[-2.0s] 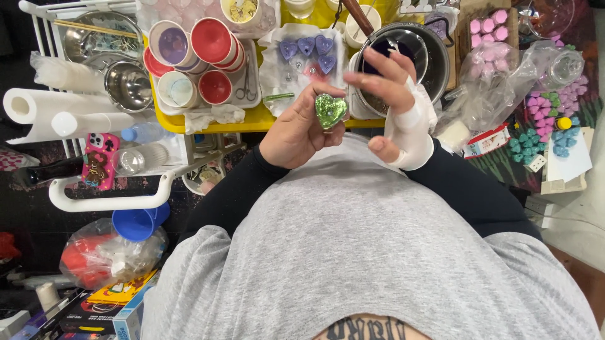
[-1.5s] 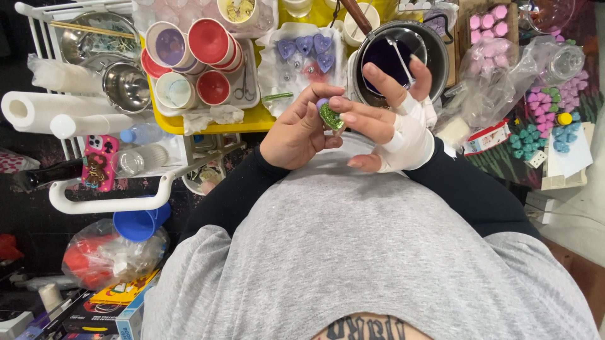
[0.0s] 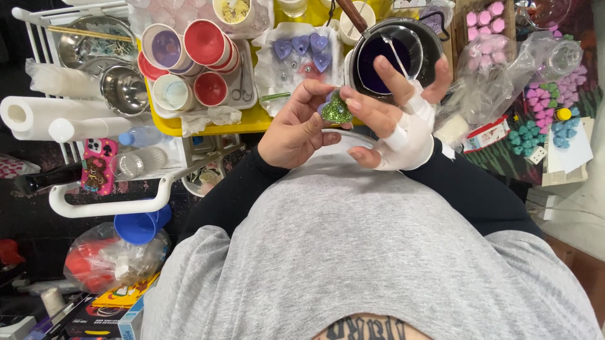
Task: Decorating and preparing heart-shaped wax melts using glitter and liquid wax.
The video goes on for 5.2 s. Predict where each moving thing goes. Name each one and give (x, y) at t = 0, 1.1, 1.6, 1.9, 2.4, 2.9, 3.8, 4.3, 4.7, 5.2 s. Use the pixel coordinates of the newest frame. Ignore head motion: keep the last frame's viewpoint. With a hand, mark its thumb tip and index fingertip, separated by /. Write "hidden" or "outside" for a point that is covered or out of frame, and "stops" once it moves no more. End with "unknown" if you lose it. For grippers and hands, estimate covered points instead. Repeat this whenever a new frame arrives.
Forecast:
left hand: (317, 114)/(329, 89) (310, 111)/(333, 91) (319, 119)/(329, 92) (322, 121)/(328, 92) (319, 121)/(324, 84) (321, 126)/(332, 91) (322, 125)/(337, 94) (321, 126)/(336, 92) (329, 133)/(326, 97) (338, 132)/(326, 96)
right hand: (348, 145)/(351, 97) (357, 151)/(361, 97) (355, 153)/(355, 100) (364, 154)/(362, 100) (356, 165)/(358, 135) (350, 164)/(347, 130) (341, 164)/(333, 131) (346, 164)/(343, 137) (360, 149)/(367, 109) (342, 147)/(349, 108)

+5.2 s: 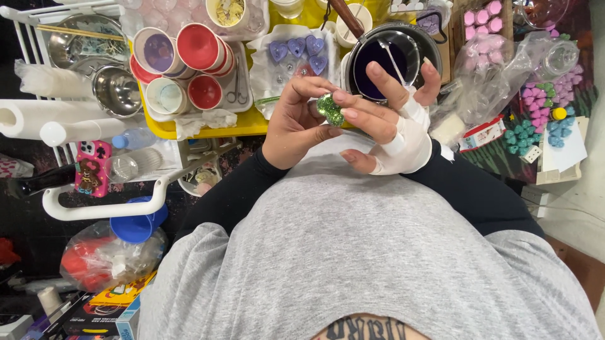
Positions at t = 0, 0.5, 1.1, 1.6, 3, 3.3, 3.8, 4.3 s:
green glitter-covered wax heart: (330, 109) (331, 109) (326, 117) (323, 118) (229, 111) (221, 110) (216, 111) (221, 110)
small tube of green glitter: (270, 99) (270, 99) (270, 99) (270, 99) (270, 99) (272, 96) (279, 91) (284, 80)
left hand: (336, 131)/(324, 95) (335, 132)/(323, 97) (301, 108)/(346, 88) (297, 108)/(347, 92) (211, 118)/(228, 84) (200, 115)/(221, 84) (194, 117)/(217, 84) (200, 116)/(222, 84)
right hand: (341, 146)/(347, 107) (341, 147)/(350, 107) (347, 158)/(352, 107) (347, 156)/(352, 114) (292, 98)/(290, 84) (284, 90)/(277, 76) (291, 96)/(284, 82) (287, 88)/(284, 75)

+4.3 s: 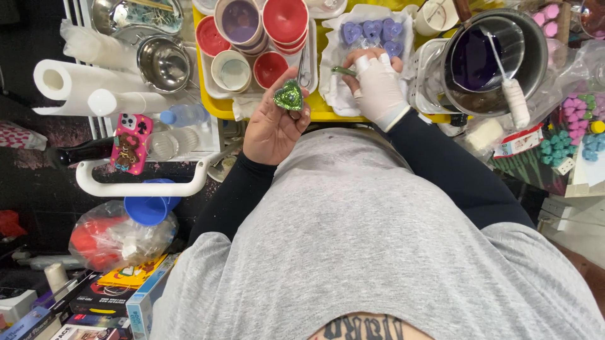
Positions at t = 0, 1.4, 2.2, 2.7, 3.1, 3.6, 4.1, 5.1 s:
green glitter-covered wax heart: (288, 96) (369, 100) stops
small tube of green glitter: (345, 72) (405, 96) (407, 98) stops
left hand: (270, 100)/(290, 70) (347, 92)/(381, 77) (347, 95)/(383, 79) (348, 97)/(381, 81) (347, 97)/(381, 82) (346, 97)/(380, 85) (346, 97)/(382, 83) (347, 105)/(373, 78)
right hand: (345, 81)/(345, 67) (432, 104)/(410, 91) (424, 103)/(408, 92) (416, 107)/(404, 94) stops

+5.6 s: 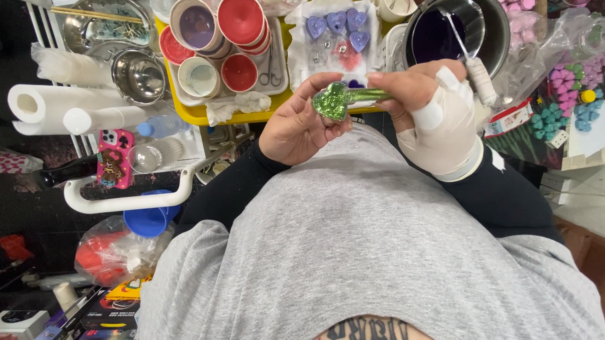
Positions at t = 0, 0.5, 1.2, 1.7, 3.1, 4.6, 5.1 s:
green glitter-covered wax heart: (331, 102) (320, 107) (313, 101) (316, 104) stops
small tube of green glitter: (367, 94) (380, 71) (357, 93) (349, 103) stops
left hand: (308, 106)/(335, 80) (299, 96)/(330, 83) (292, 87)/(320, 89) (295, 88)/(325, 94) stops
right hand: (382, 95)/(376, 81) (373, 85)/(378, 73) (354, 99)/(353, 84) (359, 106)/(352, 95) (363, 106)/(351, 99) (366, 107)/(354, 104) (361, 106)/(349, 101)

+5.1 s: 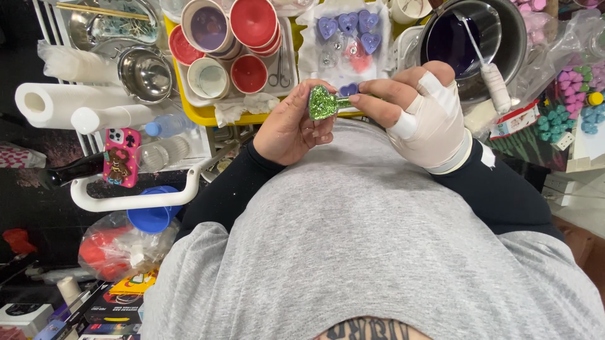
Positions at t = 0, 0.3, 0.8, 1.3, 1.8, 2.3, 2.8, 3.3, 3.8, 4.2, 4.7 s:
small tube of green glitter: (350, 101) (349, 101) (357, 97) (381, 128) (365, 133) (365, 139) (366, 139) (360, 148) (370, 140) (367, 139) (406, 122)
left hand: (302, 86)/(332, 92) (301, 83)/(332, 92) (301, 85)/(331, 92) (301, 83)/(330, 82) (300, 83)/(330, 82) (300, 82)/(332, 84) (301, 83)/(332, 83) (303, 84)/(333, 83) (302, 84)/(334, 84) (303, 86)/(335, 88) (309, 105)/(326, 67)
right hand: (365, 105)/(354, 100) (366, 101)/(354, 95) (372, 94)/(361, 82) (369, 106)/(374, 110) (374, 104)/(366, 112) (375, 110)/(363, 115) (379, 107)/(366, 116) (367, 117)/(357, 124) (381, 109)/(369, 115) (374, 106)/(365, 116) (386, 111)/(394, 106)

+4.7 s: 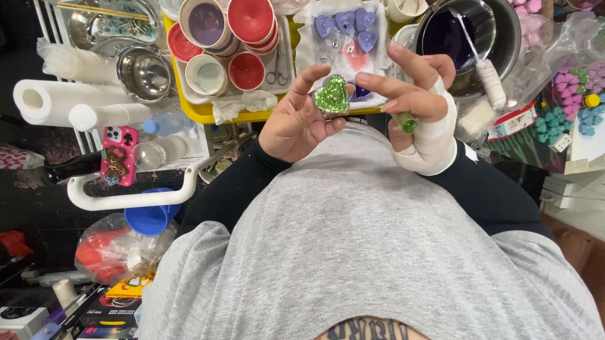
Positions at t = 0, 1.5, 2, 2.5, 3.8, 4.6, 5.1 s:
green glitter-covered wax heart: (332, 95) (337, 104) (330, 95) (329, 95) (325, 103) (324, 108) (313, 110)
small tube of green glitter: (406, 122) (399, 149) (370, 156) (360, 154) (394, 117) (404, 99) (390, 104)
left hand: (309, 105)/(326, 66) (331, 128)/(337, 87) (339, 120)/(315, 93) (336, 120)/(313, 94) (301, 97)/(325, 83) (330, 129)/(322, 94) (320, 128)/(307, 99)
right hand: (386, 110)/(394, 106) (381, 123)/(388, 127) (365, 140)/(366, 135) (367, 125)/(359, 135) (379, 120)/(379, 112) (391, 109)/(392, 97) (380, 111)/(380, 101)

